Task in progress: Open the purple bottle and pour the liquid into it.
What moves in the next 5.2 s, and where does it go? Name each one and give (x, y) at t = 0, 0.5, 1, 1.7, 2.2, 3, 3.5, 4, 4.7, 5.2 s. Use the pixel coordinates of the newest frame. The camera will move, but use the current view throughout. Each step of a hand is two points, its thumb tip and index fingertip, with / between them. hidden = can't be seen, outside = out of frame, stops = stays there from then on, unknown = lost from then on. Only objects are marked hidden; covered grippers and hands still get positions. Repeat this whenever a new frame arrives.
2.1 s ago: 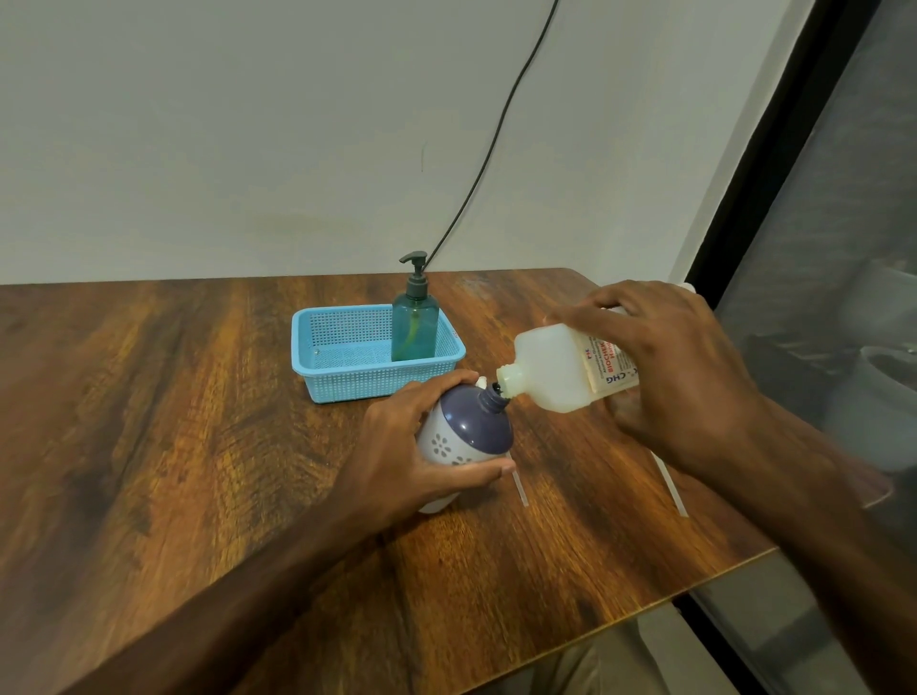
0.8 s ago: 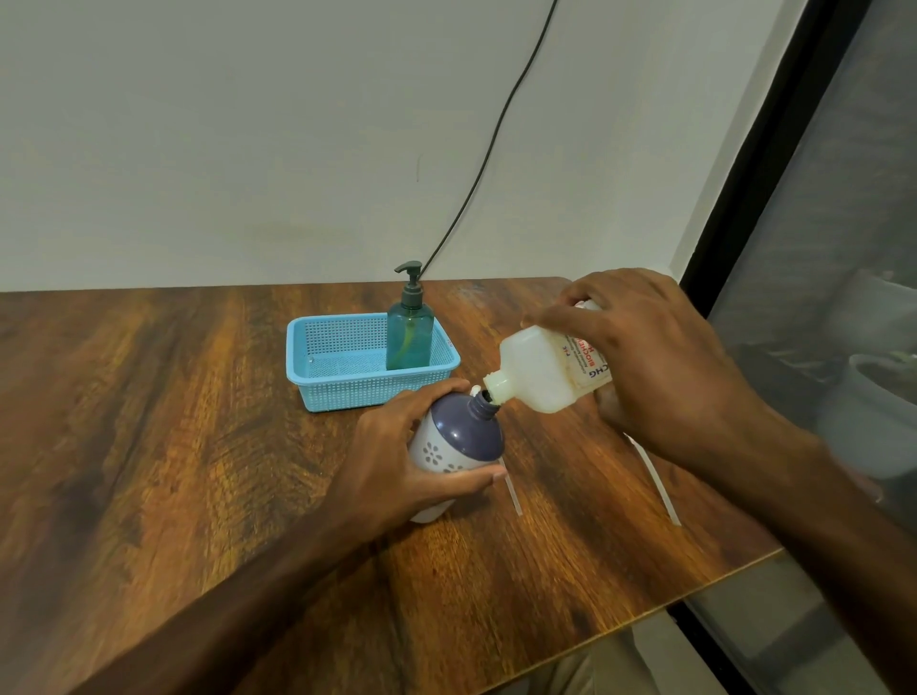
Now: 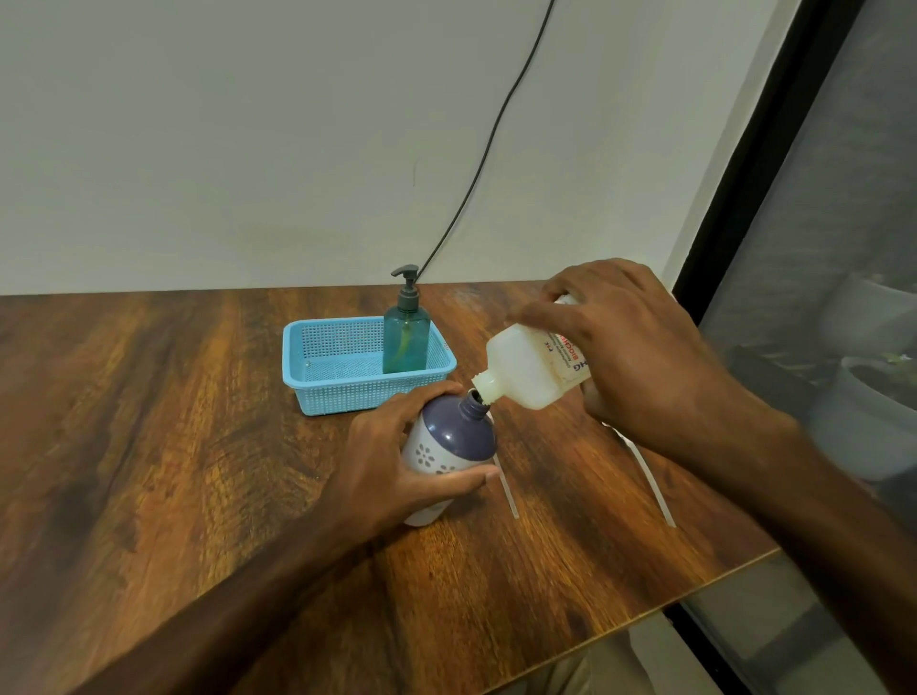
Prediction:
purple bottle with floral label: (446, 450) (443, 450) (439, 447) (432, 446) (425, 447) stops
translucent white hand soap bottle: (547, 358) (534, 353) (522, 344) (506, 306) (493, 293) (474, 277) (473, 276) (473, 276) (467, 277) (480, 281)
left hand: (492, 475)/(466, 390) (487, 469)/(462, 387) (484, 466)/(457, 388) (475, 457)/(450, 384) (469, 455)/(441, 384) stops
right hand: (558, 383)/(506, 302) (549, 377)/(489, 302) (533, 355)/(470, 294) (500, 339)/(432, 283) (471, 323)/(422, 282) (456, 311)/(411, 266) (446, 303)/(414, 264) (441, 300)/(411, 266) (442, 307)/(410, 268) (465, 312)/(422, 277)

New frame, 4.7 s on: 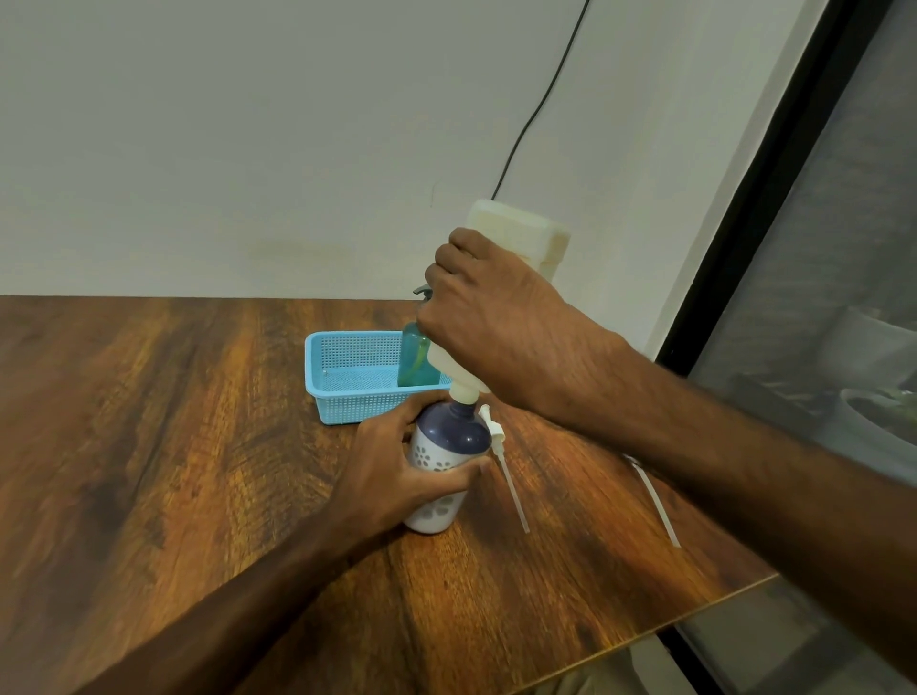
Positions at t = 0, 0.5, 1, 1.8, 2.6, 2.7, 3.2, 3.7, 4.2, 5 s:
purple bottle with floral label: (444, 459) (445, 460) (445, 457) (448, 451) (439, 445) (439, 445) (437, 445) (436, 444) (436, 445) (459, 442)
translucent white hand soap bottle: (496, 301) (508, 305) (535, 357) (582, 420) (586, 413) stops
white pump with short tube: (496, 434) (496, 434) (496, 434) (496, 434) (489, 439) (489, 440) (500, 258) (460, 347) (450, 368) (472, 379)
left hand: (486, 467)/(457, 397) (487, 468)/(461, 399) (485, 467)/(461, 399) (485, 471)/(451, 395) (479, 458)/(443, 385) (479, 458)/(443, 386) (480, 459)/(444, 387) (475, 458)/(440, 384) (474, 456)/(441, 384) (473, 430)/(452, 365)
right hand: (470, 327)/(442, 289) (491, 333)/(451, 298) (542, 383)/(497, 323) (554, 439)/(631, 389) (469, 429)/(474, 433) (478, 430)/(478, 428) (495, 256)/(538, 220) (446, 358)/(481, 323) (430, 380)/(462, 346) (451, 415)/(479, 362)

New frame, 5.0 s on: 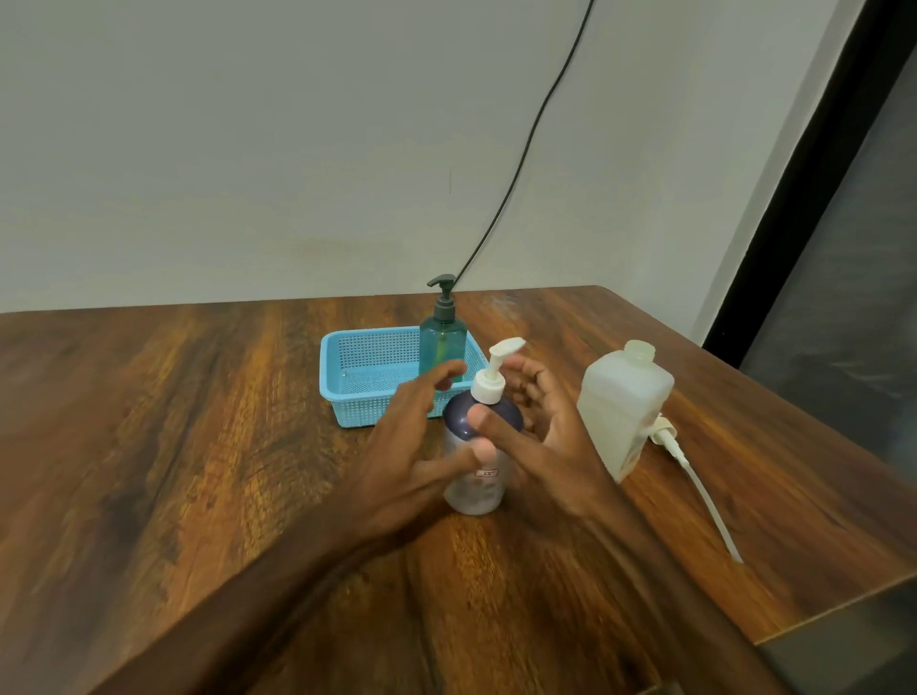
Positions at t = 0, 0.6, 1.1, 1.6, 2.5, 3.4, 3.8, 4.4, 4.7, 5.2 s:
purple bottle with floral label: (479, 451) (486, 451) (485, 451) (484, 453) (485, 454) (487, 454) (486, 453) (484, 453) (486, 455) (382, 310)
white pump with short tube: (490, 381) (492, 377) (495, 381) (493, 383) (493, 384) (493, 383) (492, 383) (489, 380) (494, 386) (378, 236)
left hand: (492, 439)/(469, 366) (514, 391)/(498, 370) (508, 400)/(506, 358) (492, 398)/(493, 365) (522, 395)/(487, 358) (511, 392)/(503, 377) (506, 397)/(495, 374) (503, 392)/(501, 380) (473, 395)/(476, 369) (384, 417)/(352, 346)
right hand: (468, 422)/(498, 361) (456, 464)/(482, 390) (464, 461)/(485, 383) (461, 465)/(486, 385) (459, 465)/(485, 387) (465, 468)/(478, 393) (463, 466)/(480, 388) (464, 468)/(476, 399) (467, 473)/(485, 396) (348, 313)/(391, 252)

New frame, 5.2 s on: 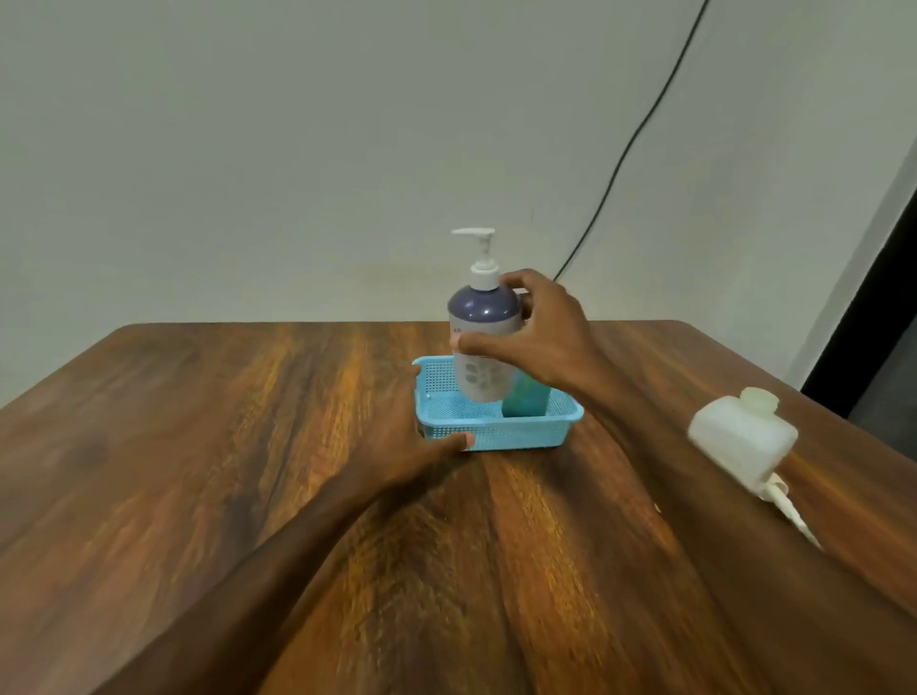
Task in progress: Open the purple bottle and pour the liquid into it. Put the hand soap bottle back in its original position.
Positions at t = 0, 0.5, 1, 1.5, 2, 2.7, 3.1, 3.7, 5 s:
purple bottle with floral label: (484, 340) (457, 377) stops
translucent white hand soap bottle: (742, 437) (742, 437) (742, 437) (742, 437) (707, 454) (666, 456) (660, 464) stops
white pump with short tube: (484, 269) (461, 328) stops
cream pump with long tube: (775, 492) (775, 492) (775, 492) (775, 492) (775, 492) (769, 475) (762, 348) (789, 216) (700, 376)
left hand: (474, 443)/(445, 371) (468, 441)/(449, 389) (480, 442)/(434, 372) (675, 484)/(638, 396) (720, 507)/(678, 410) (675, 493)/(647, 420) (666, 500)/(639, 423) stops
right hand: (456, 342)/(494, 284) (433, 384)/(464, 351) (468, 384)/(489, 347) (725, 442)/(806, 399) (674, 457)/(743, 419) (740, 470)/(762, 471) (748, 340)/(756, 324) (778, 207)/(785, 192) (679, 380)/(701, 350)

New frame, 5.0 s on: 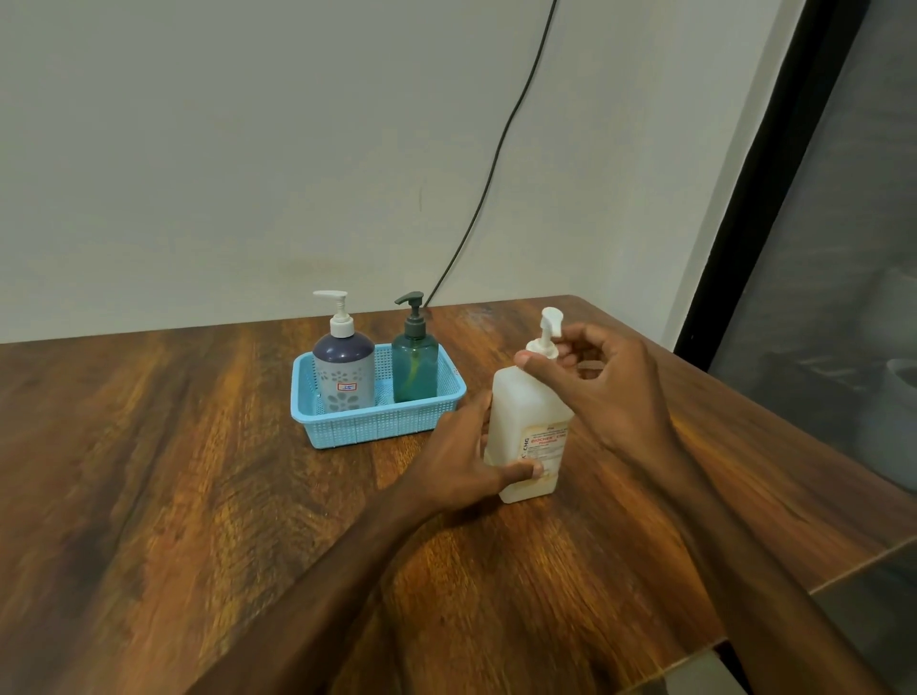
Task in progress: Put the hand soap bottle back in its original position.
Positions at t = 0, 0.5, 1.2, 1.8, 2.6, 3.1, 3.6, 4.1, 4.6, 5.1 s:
left hand: (539, 462)/(513, 396) (542, 464)/(513, 396) (541, 468)/(514, 399) (539, 465)/(512, 397) (541, 466)/(516, 399) (539, 464)/(515, 398) (538, 467)/(512, 400) (536, 467)/(512, 402) (548, 464)/(511, 393) (544, 477)/(508, 426)
right hand: (527, 351)/(551, 322) (528, 364)/(541, 327) (517, 366)/(538, 326) (536, 358)/(532, 341) (523, 357)/(532, 334) (530, 364)/(534, 343) (525, 360)/(529, 343) (532, 367)/(532, 343) (542, 371)/(552, 335) (519, 463)/(560, 412)

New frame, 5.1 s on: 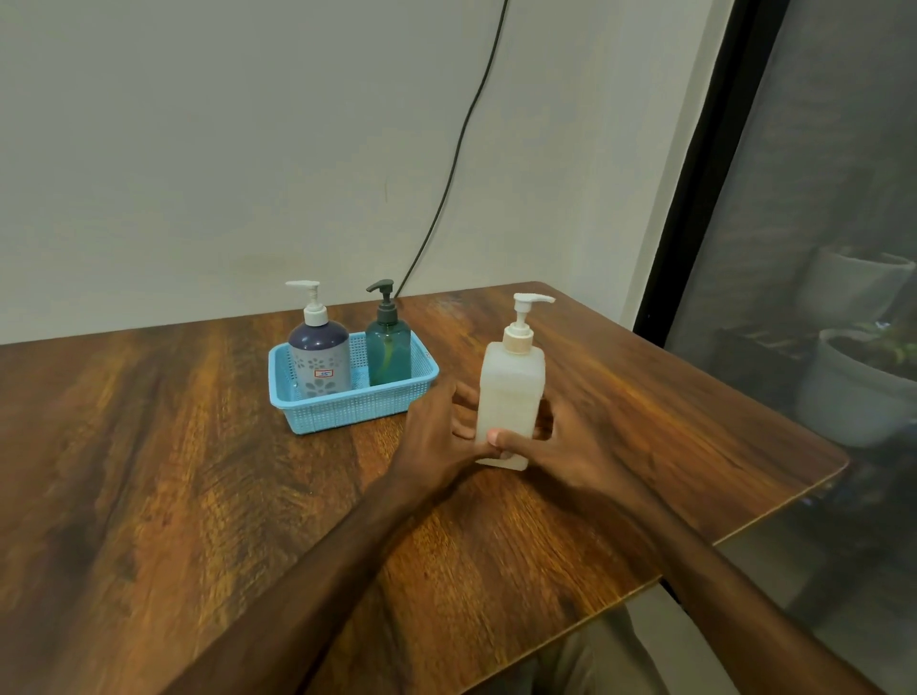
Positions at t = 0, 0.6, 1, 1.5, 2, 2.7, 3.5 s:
purple bottle with floral label: (319, 360) (319, 360) (319, 360) (313, 344) (312, 328) stops
translucent white hand soap bottle: (510, 403) (512, 400) (518, 401) (518, 401) (518, 401) (508, 403) (555, 264)
white pump with short tube: (315, 311) (315, 311) (315, 311) (307, 299) (306, 284) stops
cream pump with long tube: (519, 334) (521, 331) (523, 335) (523, 335) (523, 335) (516, 335) (568, 213)
light blue plastic basket: (352, 384) (352, 384) (352, 384) (343, 364) (340, 347) stops
left hand: (511, 443)/(477, 399) (476, 442)/(468, 406) (350, 432)/(311, 389) (307, 393)/(297, 386) (303, 375)/(285, 353) (488, 422)/(479, 379) (503, 353)/(499, 347)
right hand: (487, 430)/(524, 384) (501, 440)/(546, 377) (388, 406)/(401, 362) (386, 367)/(396, 361) (378, 365)/(389, 332) (495, 426)/(558, 369) (534, 275)/(567, 261)

